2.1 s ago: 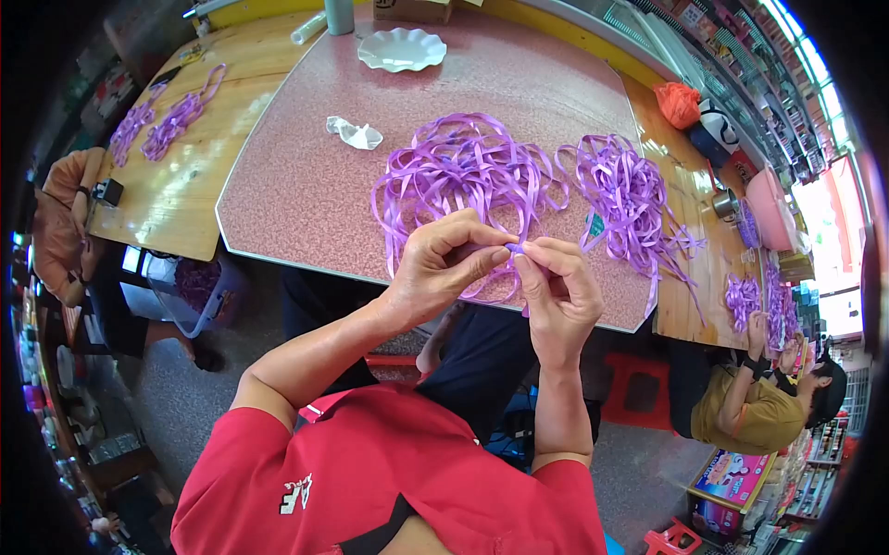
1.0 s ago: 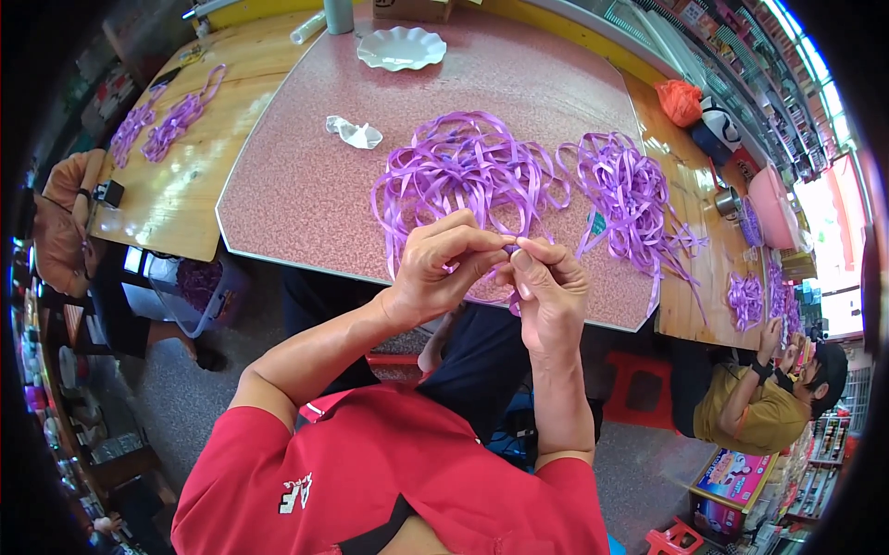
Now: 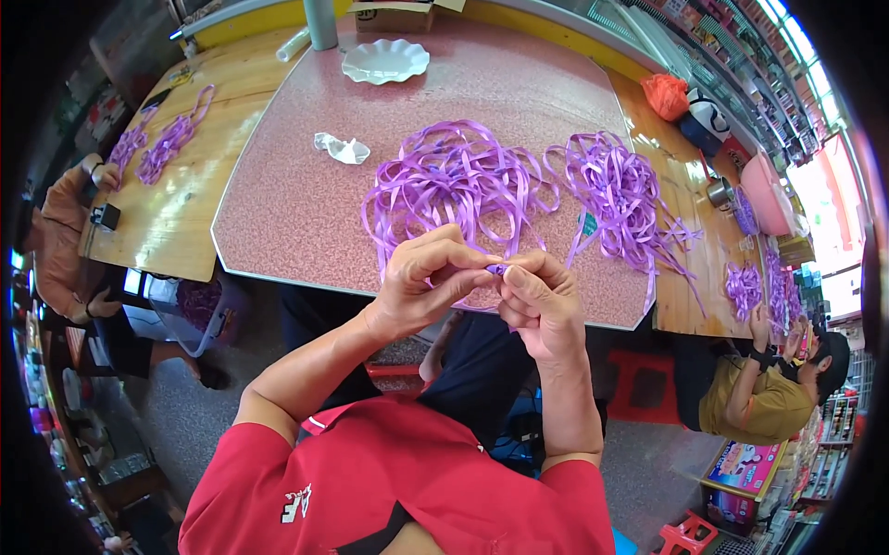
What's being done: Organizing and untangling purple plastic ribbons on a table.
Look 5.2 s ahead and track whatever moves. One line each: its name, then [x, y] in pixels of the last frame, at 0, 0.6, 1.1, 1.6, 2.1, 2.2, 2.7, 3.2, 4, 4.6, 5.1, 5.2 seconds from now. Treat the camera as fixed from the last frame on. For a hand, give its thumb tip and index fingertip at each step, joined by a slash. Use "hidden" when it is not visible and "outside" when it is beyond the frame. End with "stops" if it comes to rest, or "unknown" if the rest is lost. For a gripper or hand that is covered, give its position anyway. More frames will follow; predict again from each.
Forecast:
purple ribbon with bead: [496, 269] [492, 270] [499, 247] [566, 76] [493, 168] [493, 169] [479, 182] [476, 187] [473, 184] [473, 177] [477, 188] [476, 188]
left hand: [484, 280]/[484, 263] [481, 282]/[486, 264] [488, 252]/[495, 238] [551, 83]/[563, 67] [485, 165]/[487, 180] [484, 169]/[488, 183] [472, 180]/[478, 186] [472, 188]/[472, 190] [467, 180]/[475, 189] [467, 180]/[472, 184] [471, 183]/[477, 200] [472, 182]/[476, 202]
right hand: [516, 271]/[509, 269] [504, 273]/[501, 268] [515, 244]/[509, 245] [568, 76]/[553, 73] [495, 174]/[495, 165] [495, 175]/[495, 168] [480, 189]/[483, 175] [474, 195]/[480, 180] [476, 191]/[476, 179] [476, 186]/[477, 170] [479, 191]/[482, 183] [479, 189]/[481, 181]

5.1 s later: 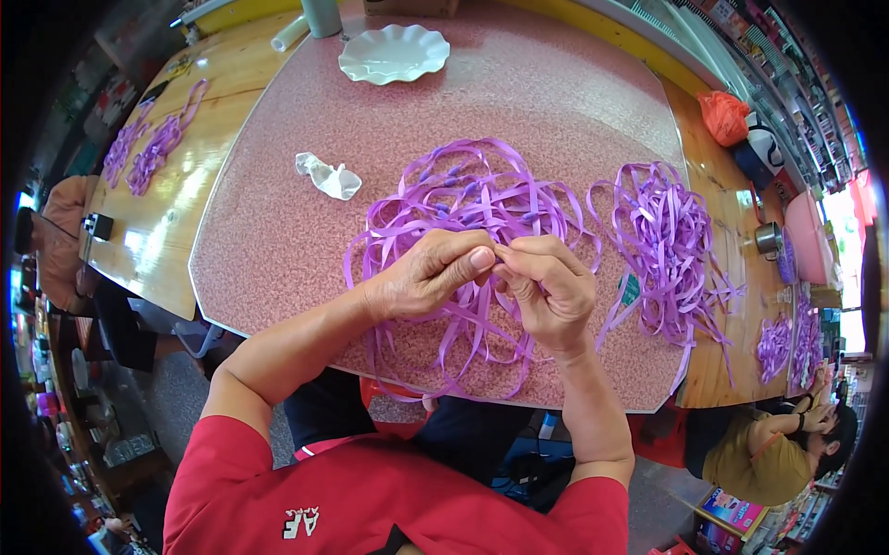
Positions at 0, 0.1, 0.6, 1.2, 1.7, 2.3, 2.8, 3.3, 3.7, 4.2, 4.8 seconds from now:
purple ribbon with bead: [497, 259] [496, 258] [498, 246] [505, 243] [503, 250] [497, 255] [509, 242] [513, 243] [515, 248] hidden hidden
left hand: [488, 257]/[496, 268] [490, 254]/[494, 270] [486, 233]/[490, 252] [490, 243]/[492, 234] [493, 260]/[495, 244] [489, 255]/[488, 258] [491, 239]/[496, 242] [498, 251]/[498, 240] [499, 252]/[498, 242] [469, 219]/[469, 207] [483, 228]/[483, 216]
right hand: [498, 264]/[504, 255] [499, 262]/[503, 253] [496, 256]/[506, 241] [508, 253]/[513, 236] [504, 259]/[507, 244] [493, 266]/[501, 256] [512, 254]/[520, 235] [518, 254]/[521, 235] [513, 254]/[517, 233] [616, 226]/[619, 212] [606, 209]/[612, 206]

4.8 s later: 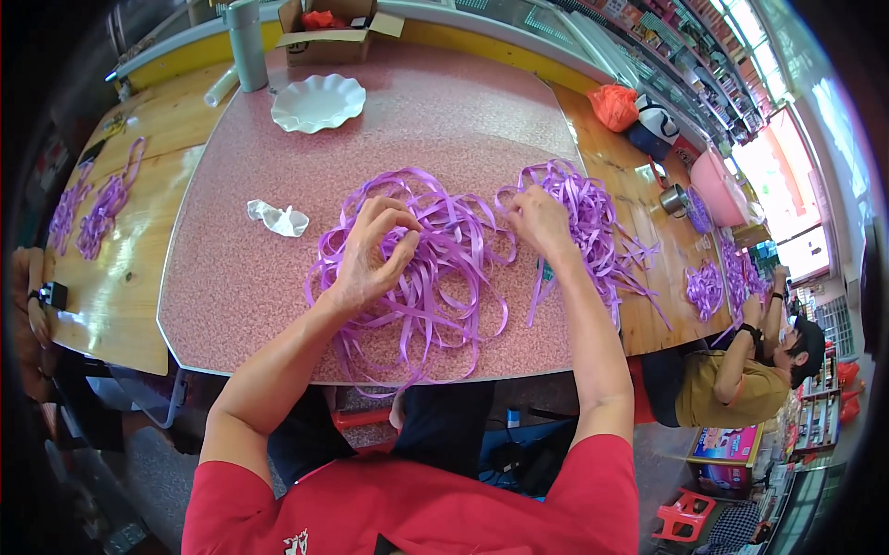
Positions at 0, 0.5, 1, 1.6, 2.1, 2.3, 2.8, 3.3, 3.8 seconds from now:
purple ribbon strip: [508, 203] [448, 202] [427, 230] [416, 227] [420, 223] [434, 204] [426, 213] stops
left hand: [414, 239]/[413, 229] [428, 235]/[437, 221] [425, 236]/[420, 237] [396, 185]/[382, 184] [332, 143]/[312, 117] [342, 136]/[337, 126] [427, 202]/[410, 218] [402, 191]/[398, 203] [420, 211]/[407, 218]
right hand: [512, 208]/[517, 204] [474, 164]/[464, 159] [446, 212]/[449, 184] [414, 225]/[420, 225] [421, 214]/[427, 217] [431, 203]/[435, 206] [423, 219]/[429, 213] [431, 213]/[434, 207] [425, 221]/[430, 213]

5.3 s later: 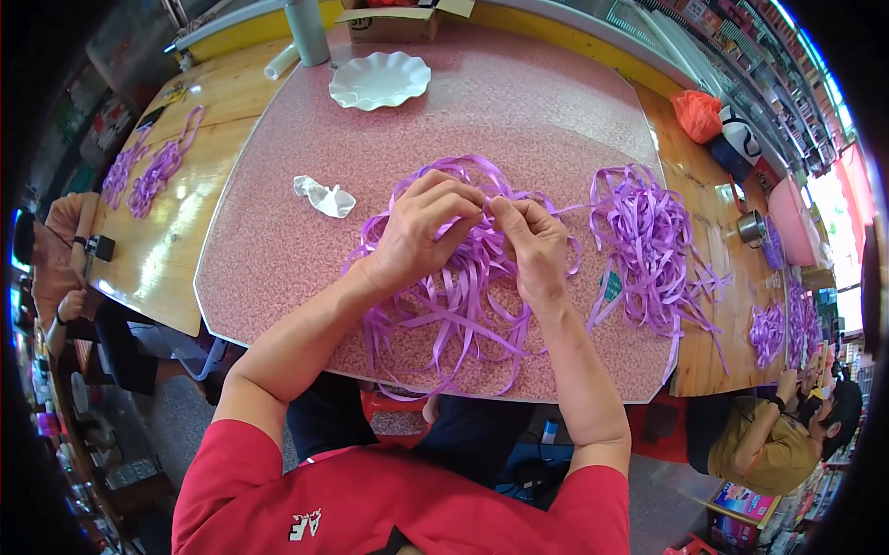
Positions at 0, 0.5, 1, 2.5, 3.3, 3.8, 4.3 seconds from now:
right hand: [498, 205]/[492, 207] [495, 211]/[489, 209] [486, 224]/[488, 215] [498, 216]/[491, 217] [505, 217]/[499, 212] stops

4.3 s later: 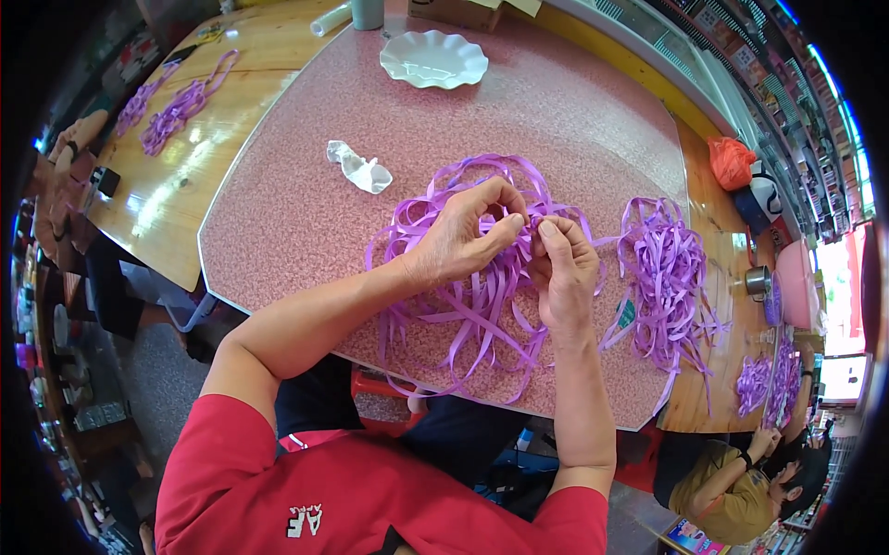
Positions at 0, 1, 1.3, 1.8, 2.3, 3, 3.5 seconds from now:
right hand: [548, 223]/[540, 223] [537, 226]/[535, 224] [542, 225]/[539, 222] [548, 227]/[543, 222] [535, 233]/[536, 223] [536, 231]/[534, 218] [535, 240]/[536, 223]

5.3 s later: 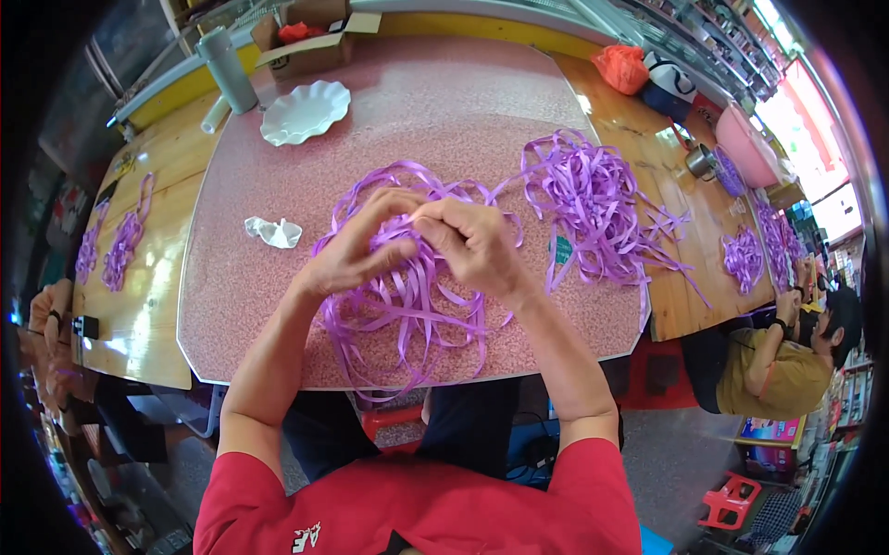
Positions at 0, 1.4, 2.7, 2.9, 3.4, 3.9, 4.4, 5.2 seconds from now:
left hand: [417, 257]/[423, 227] [409, 240]/[415, 245] [401, 241]/[402, 227] [400, 234]/[397, 223] [372, 213]/[380, 213] [402, 248]/[401, 237] [366, 217]/[372, 216] [399, 240]/[390, 232]
right hand: [421, 230]/[419, 224] [424, 252]/[416, 232] [414, 233]/[412, 229] [414, 230]/[412, 227] [422, 218]/[420, 211] [411, 226]/[407, 235] [422, 215]/[417, 214] [413, 224]/[407, 224]

